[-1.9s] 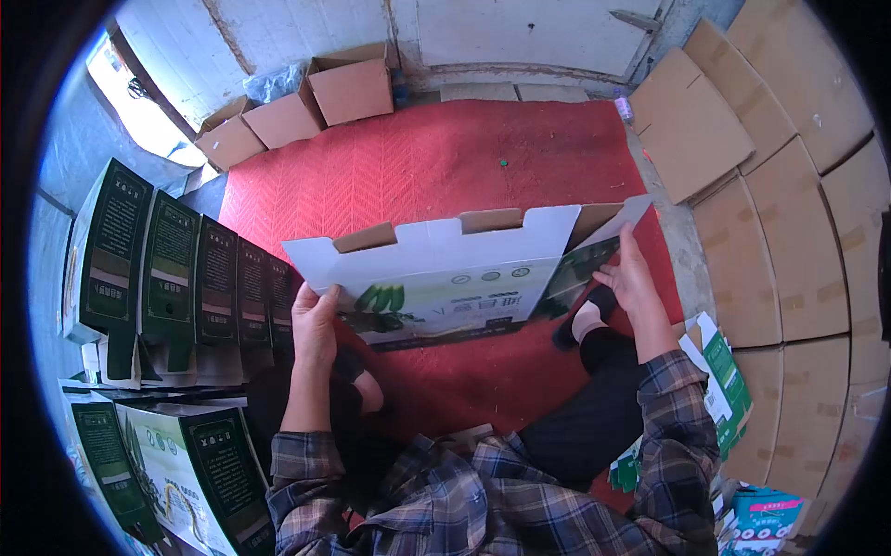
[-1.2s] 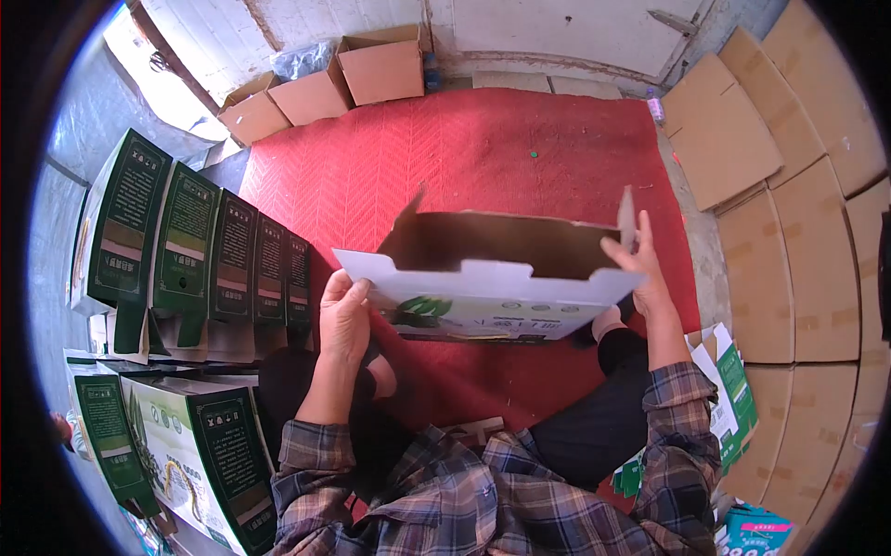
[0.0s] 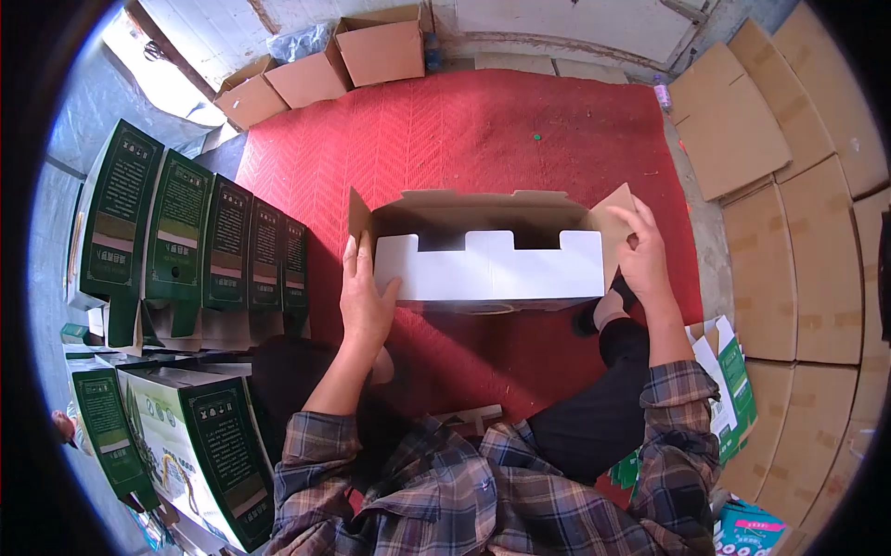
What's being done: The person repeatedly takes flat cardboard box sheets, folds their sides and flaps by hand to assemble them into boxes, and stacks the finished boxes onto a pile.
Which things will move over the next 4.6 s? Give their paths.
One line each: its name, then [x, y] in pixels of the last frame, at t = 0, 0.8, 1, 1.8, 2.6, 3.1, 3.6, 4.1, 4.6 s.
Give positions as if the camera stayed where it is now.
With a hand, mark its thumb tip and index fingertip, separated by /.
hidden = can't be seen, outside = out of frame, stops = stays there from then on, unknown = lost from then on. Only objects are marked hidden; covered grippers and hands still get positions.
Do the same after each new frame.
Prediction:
green and white radish gift box: [487, 257] [482, 256] [484, 259] [485, 279] [490, 322] [491, 271] stops
left hand: [393, 275]/[362, 228] [398, 285]/[413, 268] [398, 286]/[412, 271] [422, 281]/[394, 226] [371, 252]/[369, 259] [380, 278]/[373, 261] [385, 290]/[392, 290] [386, 261]/[384, 256] [407, 297]/[389, 246]
right hand: [622, 235]/[617, 194] [559, 239]/[565, 192] [590, 210]/[595, 192] [546, 273]/[564, 222] [598, 244]/[593, 260] [616, 239]/[608, 253] [587, 277]/[583, 273] [605, 245]/[599, 253] [589, 294]/[584, 260]

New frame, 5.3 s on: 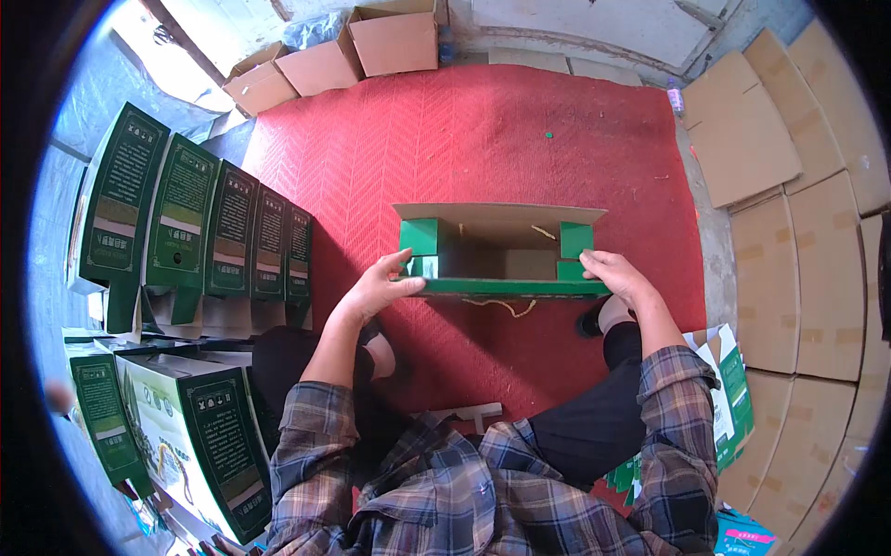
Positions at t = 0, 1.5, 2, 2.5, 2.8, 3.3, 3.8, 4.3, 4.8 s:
green and white radish gift box: [498, 254] [500, 255] [498, 251] [492, 252] [469, 172] [99, 280] [154, 455] [148, 447] [150, 447]
left hand: [422, 276]/[409, 249] [436, 287]/[441, 244] [461, 298]/[455, 246] [466, 296]/[442, 249] [431, 255]/[381, 215] unknown
right hand: [580, 253]/[583, 251] [565, 295]/[551, 249] [568, 289]/[554, 249] [596, 246]/[602, 202] [619, 223]/[627, 190] [598, 221]/[593, 196] [583, 231]/[578, 208] stops

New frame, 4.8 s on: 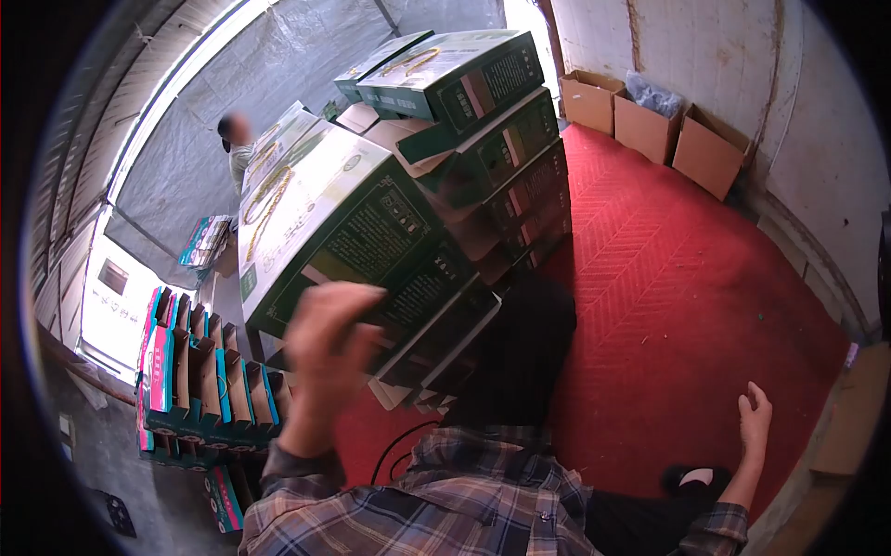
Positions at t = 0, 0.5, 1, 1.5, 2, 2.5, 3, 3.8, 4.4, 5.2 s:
stack of green gift boxes: [425, 320] [425, 320] [425, 320] [425, 320] [389, 284] [377, 272] [379, 269] [376, 256] stops
stack of green gift boxes: [480, 142] [480, 142] [480, 142] [480, 142] [480, 142] [480, 142] [480, 142] [480, 142] [484, 163] [457, 160]
left hand: [372, 317]/[373, 289] [509, 353]/[518, 350] [477, 367]/[484, 364] [477, 348]/[481, 344] [458, 316]/[460, 315] [443, 306]/[445, 303] [440, 305]/[438, 302] [558, 300]/[558, 281] [547, 248]/[542, 228] [519, 222]/[508, 203]
right hand: [744, 395]/[751, 378] [740, 403]/[746, 386] [729, 395]/[735, 380] [725, 387]/[730, 371] [712, 380]/[720, 365] [710, 379]/[718, 364] [721, 415]/[728, 398] [717, 416]/[727, 397] [721, 408]/[729, 391] [720, 399]/[728, 386]

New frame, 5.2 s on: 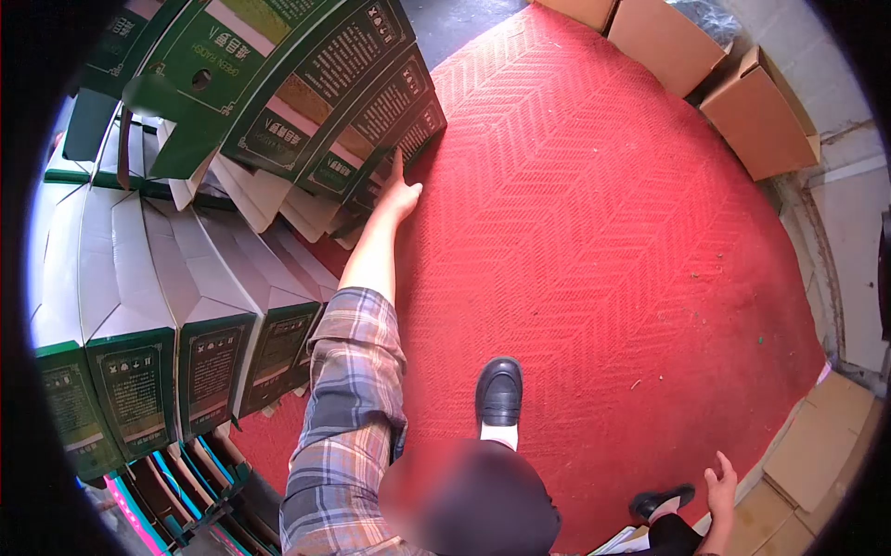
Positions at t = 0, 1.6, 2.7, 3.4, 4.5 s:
green and white radish gift box: hidden outside outside outside [678, 534]
stack of green gift boxes: [278, 104] [245, 108] stops
left hand: [418, 182]/[396, 147] outside [612, 511]/[642, 482] outside/[694, 525] [619, 535]/[641, 512]
right hand: [709, 470]/[720, 449] outside outside outside/[756, 539] [716, 524]/[756, 516]

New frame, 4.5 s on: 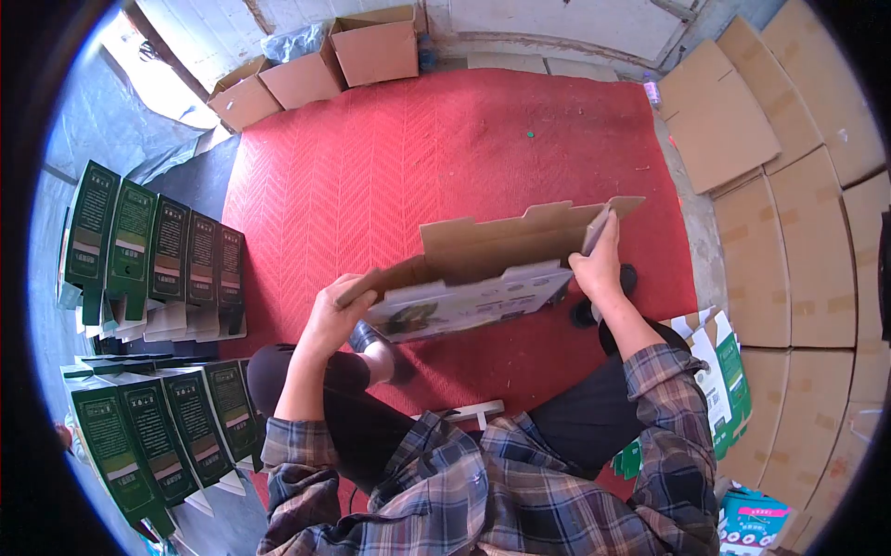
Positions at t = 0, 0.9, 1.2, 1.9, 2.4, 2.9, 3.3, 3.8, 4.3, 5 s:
green and white radish gift box: [487, 275] [474, 236] [470, 249] [455, 257] [456, 252] [457, 255] [458, 258] [464, 280] [464, 222] [462, 277]
left hand: [374, 295]/[376, 273] [369, 234]/[334, 186] [395, 244]/[374, 212] [402, 315]/[386, 256] [388, 293]/[357, 240] [417, 306]/[410, 265] [417, 312]/[411, 274] [346, 266]/[369, 280] [322, 247]/[349, 237] [364, 286]/[371, 280]
right hand: [582, 251]/[618, 208] [591, 248]/[586, 201] [600, 257]/[594, 211] [547, 264]/[550, 235] [550, 250]/[548, 229] [538, 288]/[530, 247] [538, 291]/[530, 257] [569, 244]/[561, 256] [612, 217]/[597, 213] [564, 286]/[555, 271]

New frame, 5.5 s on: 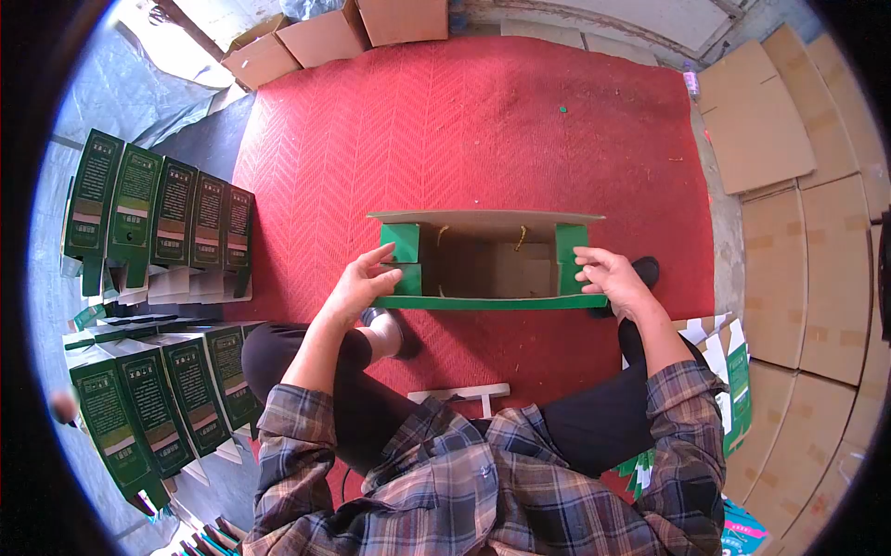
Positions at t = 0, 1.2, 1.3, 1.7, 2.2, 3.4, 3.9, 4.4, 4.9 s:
green and white radish gift box: [487, 261] [486, 261] [485, 262] [485, 262] [487, 260] [271, 131] [275, 225] [272, 227] [260, 234]
left hand: [400, 270]/[394, 244] [432, 306]/[433, 257] [432, 305]/[433, 258] [433, 307]/[440, 253] [450, 308]/[459, 256] [274, 189]/[249, 174] [280, 249]/[289, 245] [274, 250]/[284, 245] [256, 258]/[265, 254]
right hand: [583, 265]/[576, 247] [561, 299]/[556, 251] [561, 297]/[555, 250] [555, 301]/[551, 249] [556, 302]/[553, 248] [587, 248]/[587, 207] [552, 256]/[552, 221] [530, 248]/[530, 217] [521, 246]/[521, 217]

